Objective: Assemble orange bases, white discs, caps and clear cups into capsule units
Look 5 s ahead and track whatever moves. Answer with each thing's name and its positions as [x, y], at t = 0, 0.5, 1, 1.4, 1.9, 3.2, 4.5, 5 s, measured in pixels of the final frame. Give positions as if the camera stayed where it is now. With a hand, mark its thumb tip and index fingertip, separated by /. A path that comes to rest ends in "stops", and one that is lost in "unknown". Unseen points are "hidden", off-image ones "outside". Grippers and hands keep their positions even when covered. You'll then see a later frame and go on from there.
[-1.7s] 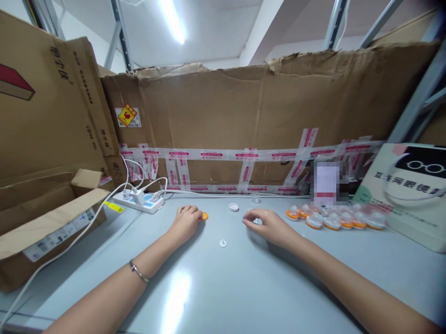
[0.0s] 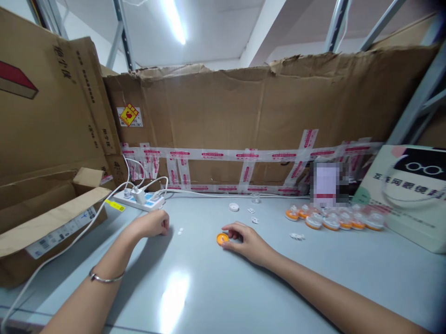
left hand: [163, 233]/[166, 233] [206, 228]/[209, 231] [220, 237]/[221, 239] [218, 240]/[223, 242] [215, 243]/[227, 241] [215, 243]/[228, 241] [213, 244]/[229, 243] [202, 225]/[211, 223]
right hand: [224, 244]/[221, 233] [222, 244]/[219, 238] [221, 244]/[217, 238] [223, 242]/[219, 237] [224, 242]/[219, 240] [225, 243]/[219, 240] stops

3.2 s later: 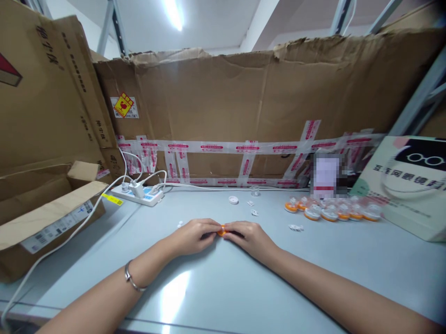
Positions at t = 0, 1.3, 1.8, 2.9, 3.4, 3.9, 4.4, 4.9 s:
left hand: [215, 235]/[228, 233] [212, 236]/[229, 235] [201, 218]/[210, 215] [195, 225]/[199, 227] [218, 229]/[218, 234] [181, 221]/[182, 218] [188, 222]/[192, 226] [220, 228]/[224, 229]
right hand: [225, 235]/[219, 232] [225, 234]/[220, 234] [226, 232]/[222, 234] [225, 234]/[222, 226] [225, 234]/[222, 226] [225, 236]/[223, 227] [235, 216]/[232, 215] [230, 225]/[224, 226]

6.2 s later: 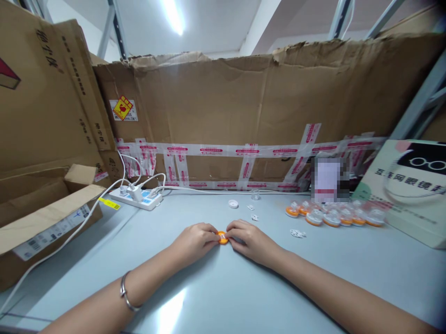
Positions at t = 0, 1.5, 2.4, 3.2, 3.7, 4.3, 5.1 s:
orange round base: [223, 238] [230, 229] [229, 229] [231, 231] [230, 232] stops
white round cap with stem: [233, 204] [233, 204] [219, 221] [225, 227] [226, 230] [226, 232] [226, 235]
left hand: [219, 241]/[224, 242] [226, 208]/[229, 203] [218, 226]/[223, 217] [226, 233]/[228, 224] [227, 236]/[229, 228] [226, 238]/[227, 235] [225, 240]/[231, 231]
right hand: [230, 240]/[223, 241] [228, 235]/[230, 223] [229, 234]/[230, 222] [229, 239]/[232, 226] [229, 240]/[230, 228] [228, 240]/[228, 231] [226, 241]/[232, 226]

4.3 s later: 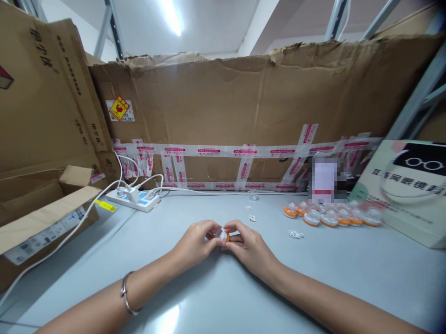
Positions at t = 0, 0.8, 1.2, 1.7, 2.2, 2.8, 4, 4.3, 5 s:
orange round base: [226, 237] [227, 238] [227, 235] hidden hidden [218, 246] stops
white round cap with stem: [223, 235] [223, 238] [222, 236] [218, 240] stops
white perforated plastic plate: [295, 235] [295, 235] [295, 235] [293, 236] [291, 236] [227, 225] [219, 224] stops
small white plastic bracket: [252, 218] [252, 218] [252, 218] [252, 218] [252, 218] hidden [237, 220] [226, 224] [225, 225]
left hand: [223, 240]/[224, 237] [222, 243]/[228, 234] [223, 242]/[230, 231] [218, 247]/[228, 240] [217, 251]/[228, 235] [226, 236]/[226, 227] [212, 229]/[218, 223] [215, 230]/[219, 222] [218, 229]/[218, 224]
right hand: [225, 243]/[225, 233] [222, 244]/[229, 228] [223, 241]/[234, 228] [255, 225]/[256, 220] [297, 240]/[293, 237] [226, 225]/[232, 226] [236, 216]/[232, 211] [229, 225]/[225, 218] [225, 228]/[223, 222]

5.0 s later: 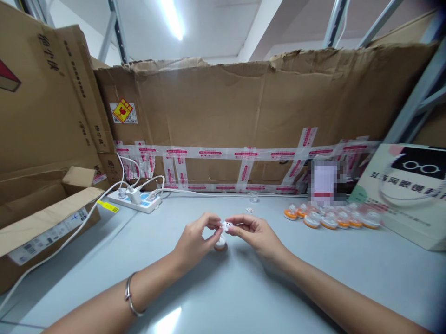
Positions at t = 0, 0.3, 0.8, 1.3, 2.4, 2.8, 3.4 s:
tiny white plastic pin: [249, 210] [249, 210] [249, 210] [249, 210] [251, 209] [244, 213] [225, 221]
left hand: [221, 230]/[221, 225] [222, 231]/[225, 231] [222, 232]/[227, 233] [222, 230]/[225, 229] stops
right hand: [228, 228]/[226, 223] [229, 228]/[228, 223] [229, 229]/[228, 224] [231, 226]/[228, 227] [253, 213]/[248, 209] [248, 213]/[243, 214] [235, 230]/[227, 229]

